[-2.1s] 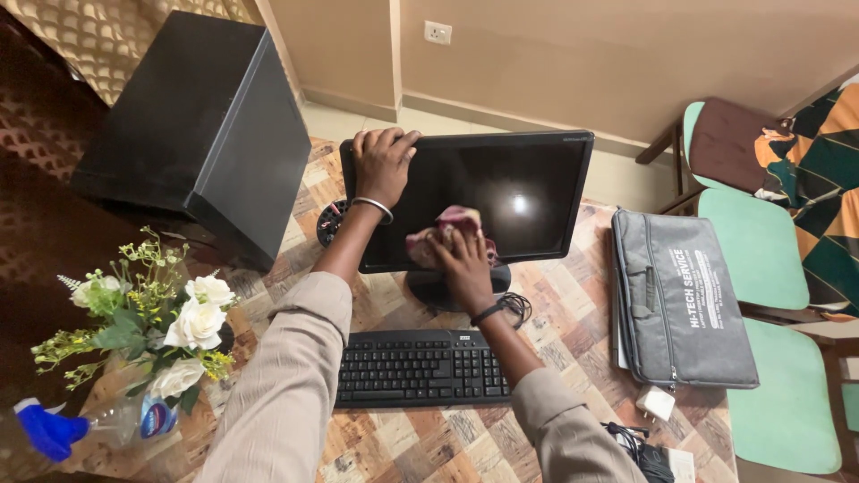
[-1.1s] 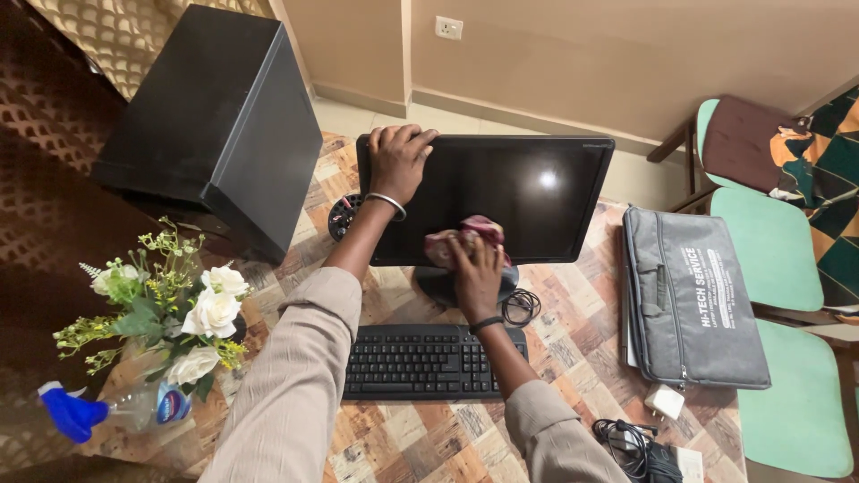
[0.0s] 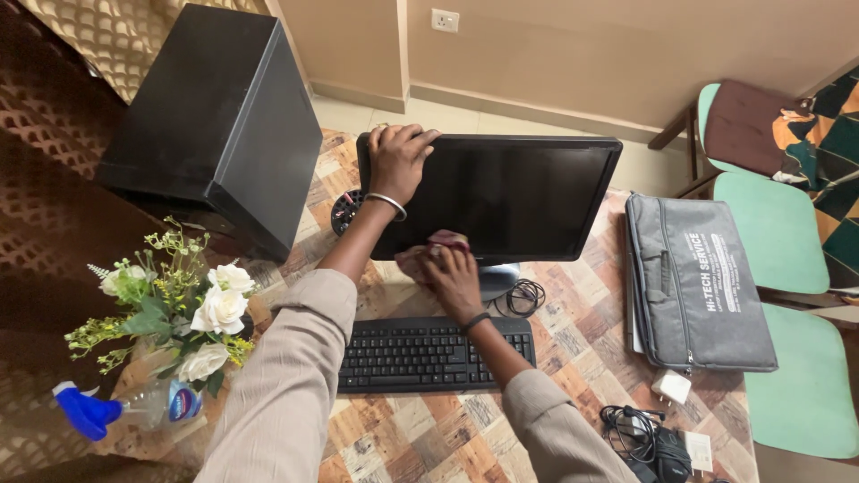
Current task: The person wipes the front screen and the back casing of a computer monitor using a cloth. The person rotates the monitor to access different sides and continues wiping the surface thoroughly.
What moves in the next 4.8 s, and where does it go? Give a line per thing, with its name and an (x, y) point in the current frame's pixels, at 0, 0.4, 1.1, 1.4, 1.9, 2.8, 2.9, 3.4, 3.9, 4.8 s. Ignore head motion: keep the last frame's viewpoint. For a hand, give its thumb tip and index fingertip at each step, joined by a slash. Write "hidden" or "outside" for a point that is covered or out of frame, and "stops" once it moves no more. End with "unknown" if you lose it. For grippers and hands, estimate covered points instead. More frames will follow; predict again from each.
pink patterned cloth: (432, 254) (482, 249) (490, 249) (455, 255) (492, 253) (488, 247) (490, 248) (527, 245) (566, 241) (567, 245)
left hand: (429, 150)/(437, 136) (429, 141)/(436, 128) (428, 129)/(434, 118) stops
right hand: (427, 280)/(423, 254) (478, 269)/(471, 248) (485, 272)/(478, 247) (461, 279)/(446, 254) (490, 273)/(486, 248) (487, 270)/(480, 243) (492, 270)/(483, 243) (526, 265)/(522, 243) (558, 261)/(560, 238) (563, 261)/(565, 232)

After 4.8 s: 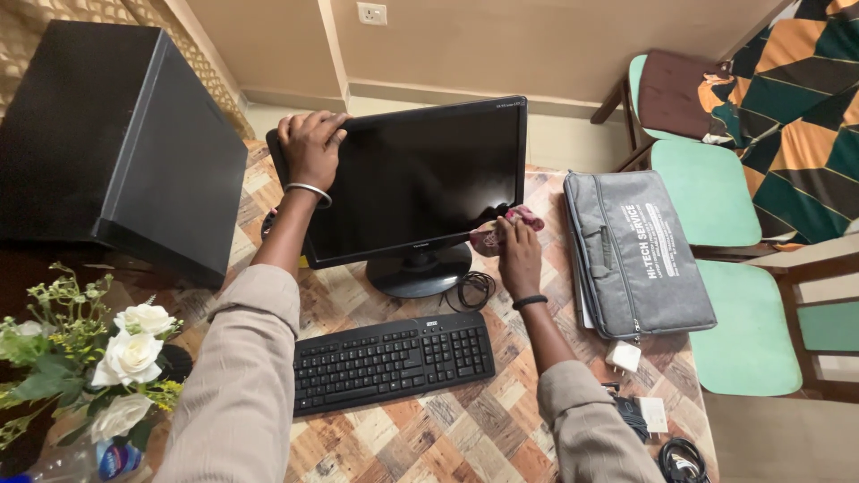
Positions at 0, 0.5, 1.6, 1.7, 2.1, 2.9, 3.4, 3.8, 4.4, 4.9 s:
black computer monitor: (407, 182) (405, 189) (432, 211) (425, 210) (425, 210) (424, 208) (424, 199) (426, 193) (427, 197) (425, 203)
pink patterned cloth: (506, 228) (494, 238) (401, 280) (398, 280) (389, 278) (398, 279) (372, 273) (331, 270) (318, 264) (309, 193)
left hand: (345, 132)/(348, 117) (346, 139)/(348, 123) (367, 180)/(375, 155) (359, 195)/(369, 165) (407, 315)/(400, 276) (397, 285)/(400, 274) (369, 280)/(371, 261) (326, 282)/(324, 262) (321, 268)/(312, 249) (302, 192)/(285, 165)
right hand: (504, 245)/(502, 216) (490, 259)/(496, 229) (407, 287)/(403, 264) (408, 288)/(406, 262) (407, 277)/(415, 255) (427, 175)/(414, 151) (426, 159)/(411, 137) (423, 148)/(408, 127) (425, 156)/(409, 135) (424, 170)/(408, 147)

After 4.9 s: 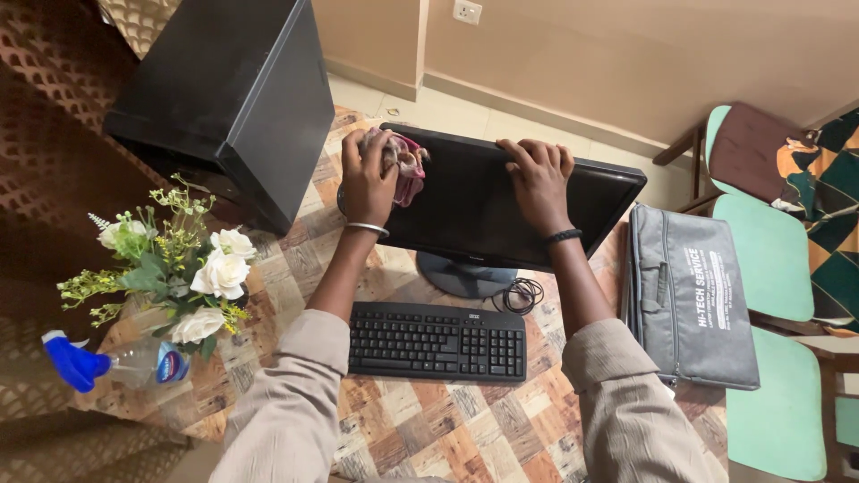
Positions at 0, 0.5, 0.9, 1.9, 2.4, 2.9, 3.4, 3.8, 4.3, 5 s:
black computer monitor: (498, 199) (497, 204) (497, 210) (486, 210) stops
pink patterned cloth: (400, 164) (453, 174) (480, 181) (570, 193) (635, 198) (592, 256) (584, 271) (575, 282) (614, 234) (622, 236)
left hand: (392, 162)/(387, 132) (453, 186)/(457, 154) (473, 185)/(474, 152) (496, 189)/(506, 153) (489, 189)/(503, 153) (503, 189)/(509, 149) (528, 181)/(515, 154) (518, 178)/(510, 156) (512, 182)/(504, 159) (519, 177)/(512, 159)
right hand: (511, 166)/(502, 142) (510, 176)/(504, 147) (501, 199)/(502, 154) (564, 202)/(571, 182) (617, 204)/(636, 181) (575, 254)/(611, 234) (579, 266)/(592, 249) (571, 268)/(586, 252) (600, 239)/(623, 215) (604, 239)/(626, 213)

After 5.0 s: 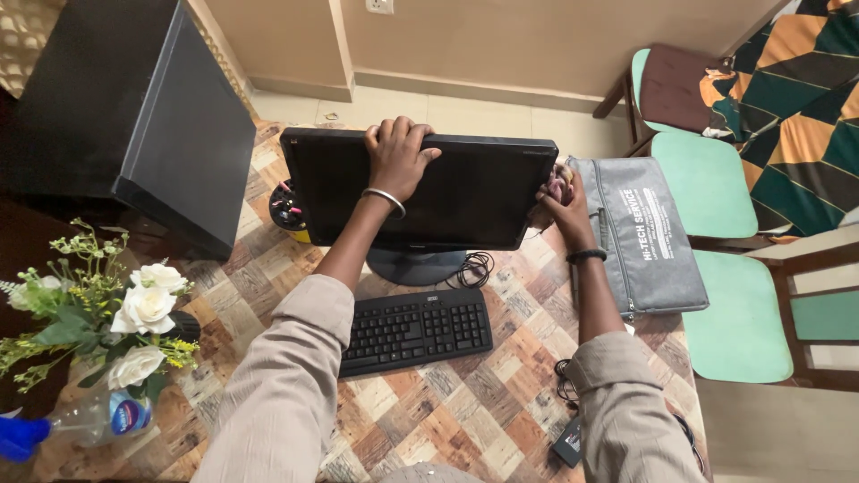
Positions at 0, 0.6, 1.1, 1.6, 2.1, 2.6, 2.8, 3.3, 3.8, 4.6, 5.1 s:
black computer monitor: (416, 190) (418, 188) (418, 191) (422, 193) (431, 191) (441, 196) (448, 197) (458, 205) (445, 217) (423, 221) (420, 218)
pink patterned cloth: (556, 189) (559, 204) (559, 204) (564, 208) (571, 213) (579, 232) (578, 254) (579, 282) (522, 320) (480, 335) (490, 303)
left hand: (440, 151)/(430, 134) (446, 150)/(437, 133) (445, 156)/(438, 139) (446, 158)/(444, 141) (456, 157)/(453, 141) (463, 168)/(467, 149) (471, 170)/(478, 153) (478, 178)/(490, 163) (457, 182)/(471, 169) (468, 192)/(418, 137) (454, 197)/(417, 143)
right hand: (539, 195)/(555, 166) (541, 208)/(560, 180) (539, 209)/(561, 182) (543, 210)/(568, 185) (552, 212)/(577, 187) (557, 223)/(590, 208) (555, 244)/(590, 235) (550, 274)/(590, 264) (488, 312)/(530, 298) (448, 331)/(488, 315) (463, 311)/(485, 281)

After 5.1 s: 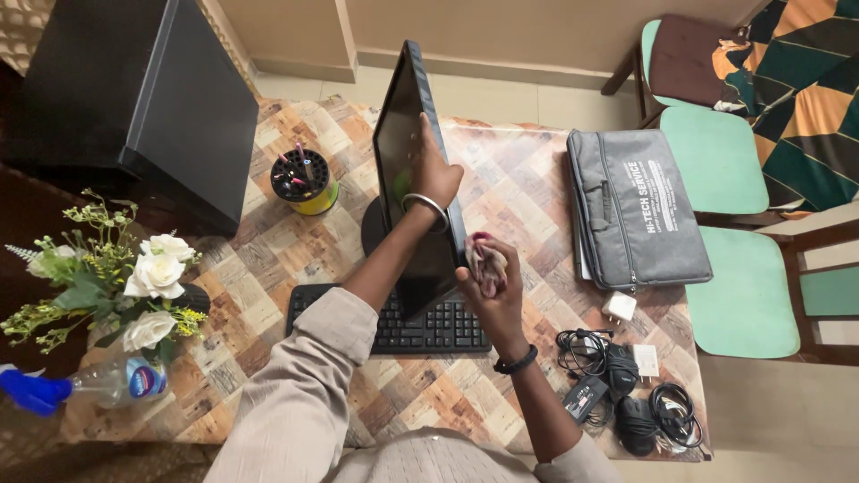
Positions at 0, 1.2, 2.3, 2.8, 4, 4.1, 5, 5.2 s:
black computer monitor: (419, 185) (416, 191) (411, 202) (410, 195) (384, 171) (386, 169) stops
pink patterned cloth: (486, 266) (431, 234) (406, 202) (399, 183) (369, 141) (368, 135) (347, 140) (391, 122)
left hand: (454, 167)/(417, 113) (431, 216)/(453, 132) (362, 245)/(340, 215) (359, 234)/(339, 207) (330, 183)/(312, 165) (334, 179)/(311, 156) (357, 206)/(324, 157) (365, 210)/(337, 158)
right hand: (459, 273)/(482, 245) (410, 247)/(435, 214) (406, 225)/(401, 192) (408, 200)/(393, 162) (370, 150)/(360, 111) (368, 155)/(361, 115) (371, 173)/(350, 145) (412, 149)/(393, 114)

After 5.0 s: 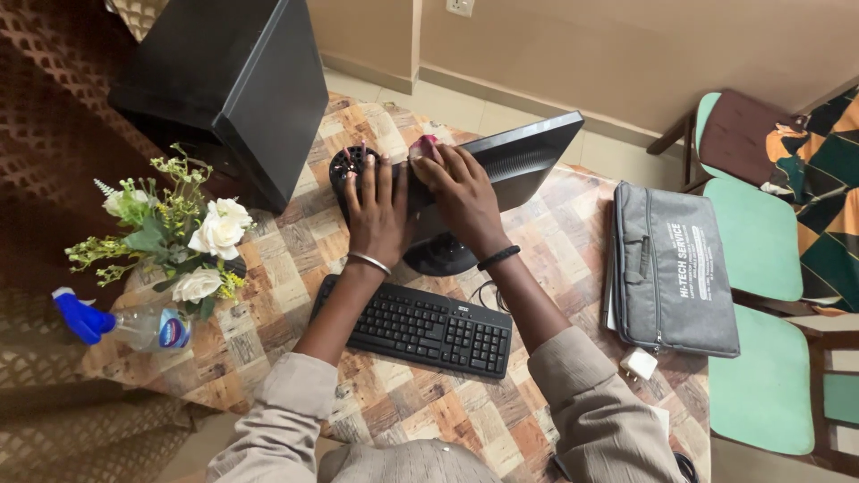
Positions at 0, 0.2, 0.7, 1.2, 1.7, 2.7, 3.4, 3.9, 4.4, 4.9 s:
pink patterned cloth: (425, 152) (469, 142) (433, 151) (489, 135) (491, 132) (509, 126) (556, 113) (529, 121) (563, 113) (573, 110)
left hand: (417, 214)/(399, 162) (423, 219)/(411, 165) (421, 223)/(410, 167) (427, 220)/(414, 164) (464, 192)/(467, 147) (479, 188)/(474, 141) (487, 190)/(479, 143) (491, 195)/(479, 144) stops
right hand: (439, 186)/(428, 156) (481, 171)/(473, 135) (451, 189)/(432, 154) (499, 164)/(488, 139) (499, 166)/(492, 134) (516, 158)/(508, 127) (556, 143)/(555, 114) (532, 151)/(530, 125) (559, 133)/(558, 110) (569, 147)/(573, 108)

